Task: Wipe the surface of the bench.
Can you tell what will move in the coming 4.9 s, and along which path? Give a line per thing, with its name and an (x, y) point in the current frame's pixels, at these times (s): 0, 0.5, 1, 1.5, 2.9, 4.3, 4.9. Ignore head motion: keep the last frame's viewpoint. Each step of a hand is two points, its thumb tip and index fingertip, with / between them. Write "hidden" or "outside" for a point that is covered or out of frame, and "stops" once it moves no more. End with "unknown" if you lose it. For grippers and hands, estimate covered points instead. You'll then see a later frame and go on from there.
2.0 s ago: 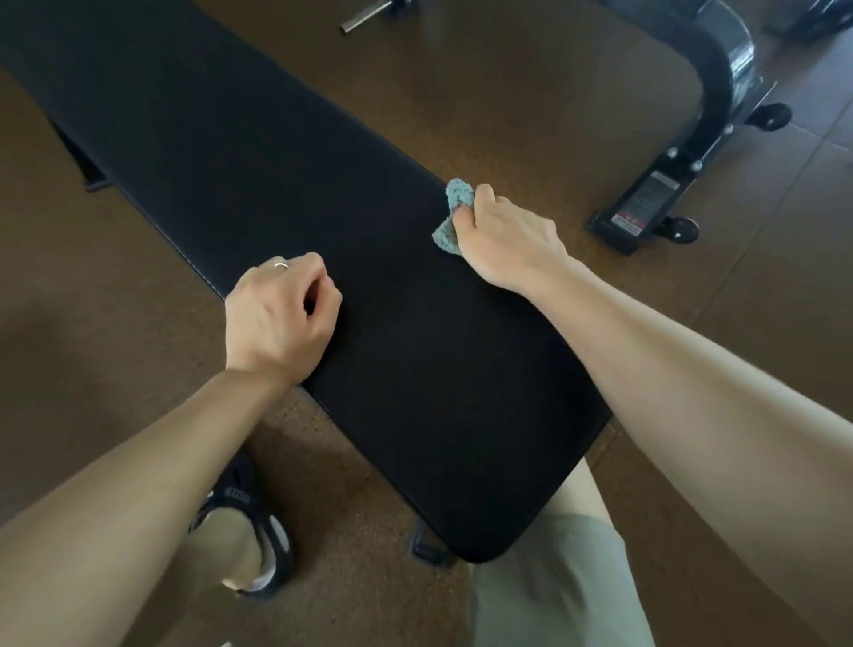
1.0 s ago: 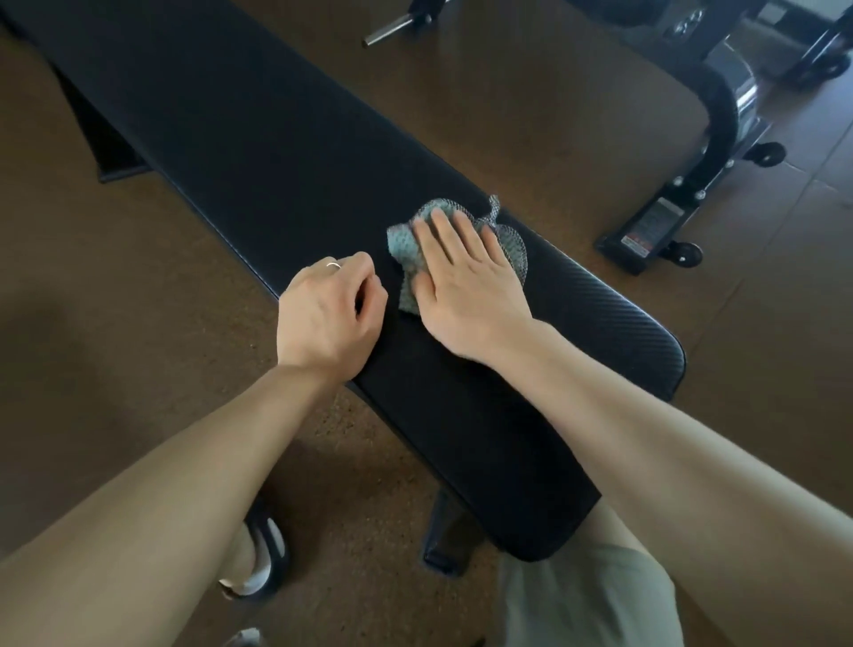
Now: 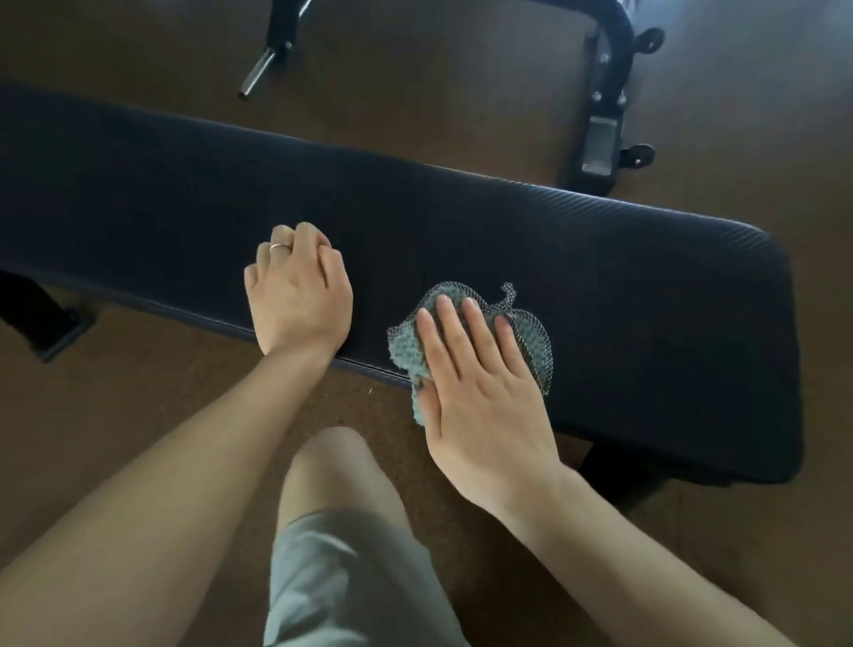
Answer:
teal mesh cleaning cloth: (467, 344) (432, 330) (456, 340) (531, 364) (507, 254) (504, 297) (520, 330)
left hand: (311, 249)/(321, 261) (313, 261)/(329, 274) (317, 262)/(332, 270) (317, 264)/(334, 275) (324, 268)/(335, 282) (322, 268)/(336, 278) (318, 266)/(330, 276)
right hand: (425, 375)/(432, 315) (393, 361)/(401, 303) (424, 382)/(415, 319) (491, 394)/(491, 330) (474, 264)/(495, 222) (474, 297)/(479, 244) (489, 357)/(482, 308)

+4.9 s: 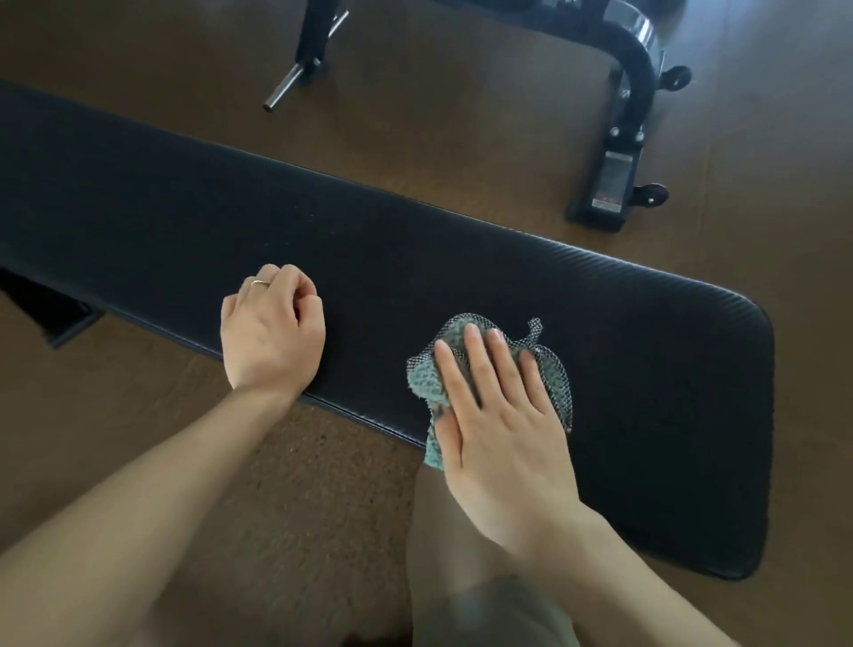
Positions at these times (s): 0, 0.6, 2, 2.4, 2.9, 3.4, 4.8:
teal mesh cleaning cloth: (485, 380) (360, 336) (356, 197) (337, 203) (395, 223) (315, 340) (292, 338)
left hand: (294, 295)/(306, 305) (153, 231)/(165, 240) (178, 240)/(190, 256) (185, 244)/(192, 257) (180, 243)/(193, 258) (176, 242)/(191, 259) (115, 206)/(126, 220)
right hand: (448, 406)/(452, 353) (317, 352)/(338, 302) (350, 186)/(379, 192) (300, 189)/(340, 176) (360, 213)/(396, 184) (284, 353)/(319, 307) (266, 375)/(279, 303)

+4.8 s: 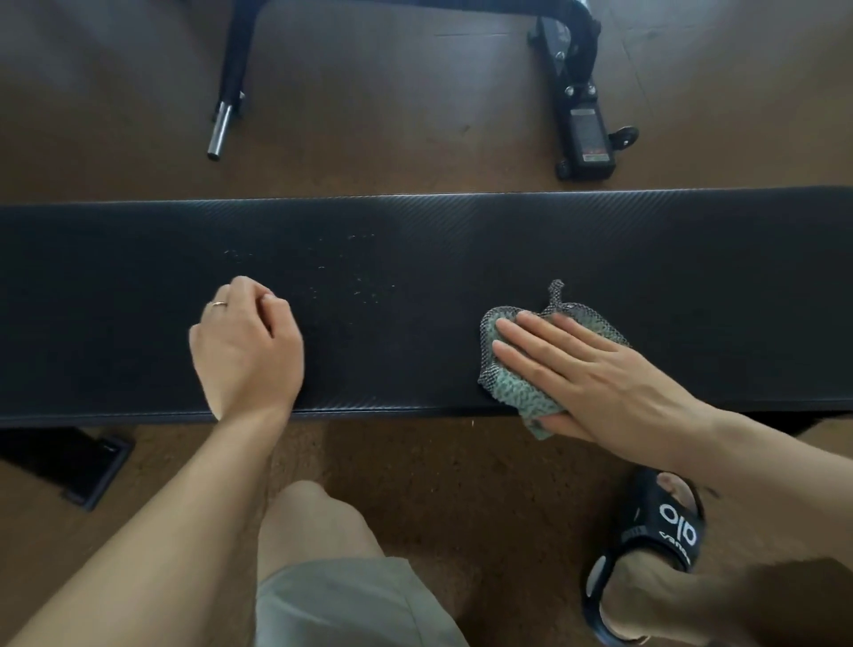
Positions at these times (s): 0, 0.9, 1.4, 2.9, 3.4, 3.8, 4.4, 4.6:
teal mesh cleaning cloth: (544, 360) (373, 280) (368, 308) (409, 214) (414, 338) (369, 254) (410, 225) (393, 302)
right hand: (531, 408)/(504, 333) (353, 296)/(338, 250) (335, 332)/(326, 285) (370, 214)/(384, 181) (396, 380)/(373, 327) (341, 273)/(331, 231) (382, 226)/(379, 190) (364, 323)/(356, 273)

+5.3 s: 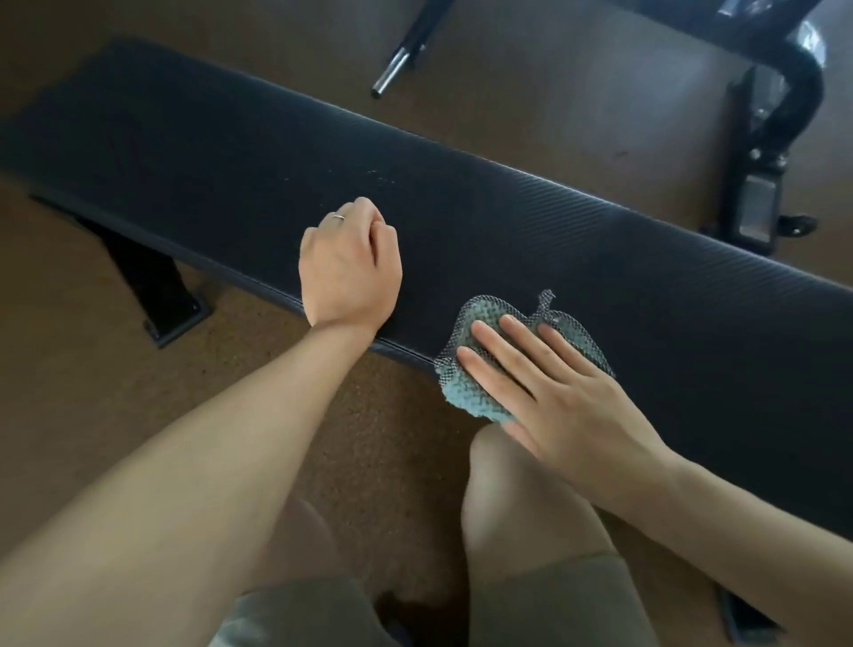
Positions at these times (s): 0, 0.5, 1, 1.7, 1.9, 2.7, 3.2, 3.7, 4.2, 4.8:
teal mesh cleaning cloth: (517, 358) (476, 325) (342, 264) (331, 272) (373, 297) (379, 304) (310, 234) (377, 195) (346, 239) (441, 162)
left hand: (363, 223)/(372, 244) (287, 255)/(252, 206) (276, 252)/(270, 221) (264, 237)/(274, 210) (267, 237)/(276, 211) (264, 231)/(281, 212) (259, 231)/(274, 203) (261, 231)/(275, 204) (270, 233)/(271, 202) (271, 235)/(273, 201)
right hand: (502, 406)/(474, 341) (452, 378)/(433, 310) (317, 315)/(301, 247) (315, 321)/(283, 252) (365, 351)/(332, 283) (348, 358)/(341, 279) (281, 252)/(281, 199) (363, 200)/(358, 161) (334, 262)/(322, 213) (438, 152)/(447, 137)

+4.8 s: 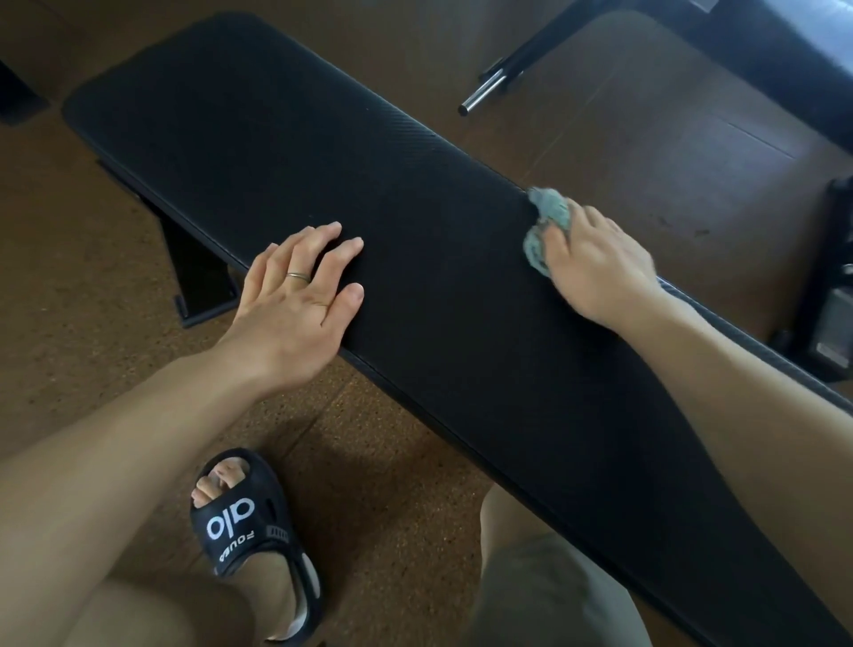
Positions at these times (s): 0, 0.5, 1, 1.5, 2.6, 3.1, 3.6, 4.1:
teal mesh cleaning cloth: (549, 229) (449, 168) (501, 197) (463, 254) (281, 235) (265, 190) (300, 155) (308, 194)
left hand: (352, 279)/(360, 237) (355, 279)/(360, 235) (355, 278)/(358, 236) (356, 280)/(358, 237) (209, 135)/(220, 105) (204, 142)/(208, 107) (209, 142)/(212, 108) (207, 140)/(217, 117)
right hand: (553, 222)/(560, 202) (446, 160)/(471, 161) (501, 188)/(523, 193) (440, 277)/(455, 219) (247, 251)/(281, 191) (233, 203)/(260, 151) (280, 163)/(292, 116) (296, 211)/(289, 167)

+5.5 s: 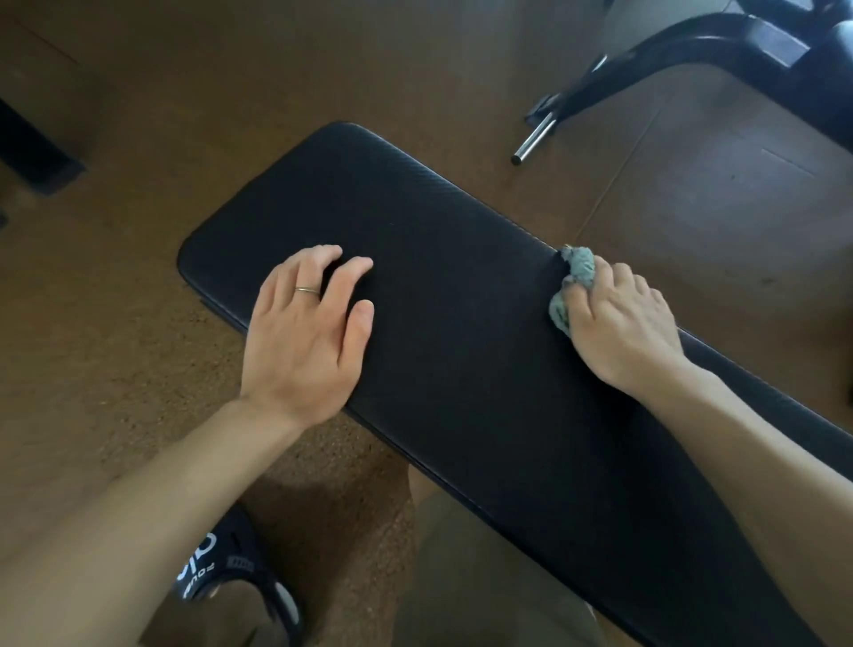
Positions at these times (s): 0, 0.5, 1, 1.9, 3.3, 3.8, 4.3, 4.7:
teal mesh cleaning cloth: (576, 283) (450, 281) (362, 174) (301, 346) (283, 318) (319, 165) (282, 260) (332, 145)
left hand: (357, 296)/(352, 264) (292, 249)/(271, 215) (238, 231)/(229, 200) (163, 258)/(219, 243) (168, 248)/(218, 234) (178, 254)/(213, 244) (180, 258)/(210, 249) (179, 258)/(206, 266)
right hand: (576, 286)/(587, 269) (438, 306)/(444, 248) (346, 184)/(358, 138) (313, 402)/(278, 335) (277, 353)/(259, 292) (306, 154)/(311, 122) (278, 278)/(276, 226) (330, 134)/(342, 111)

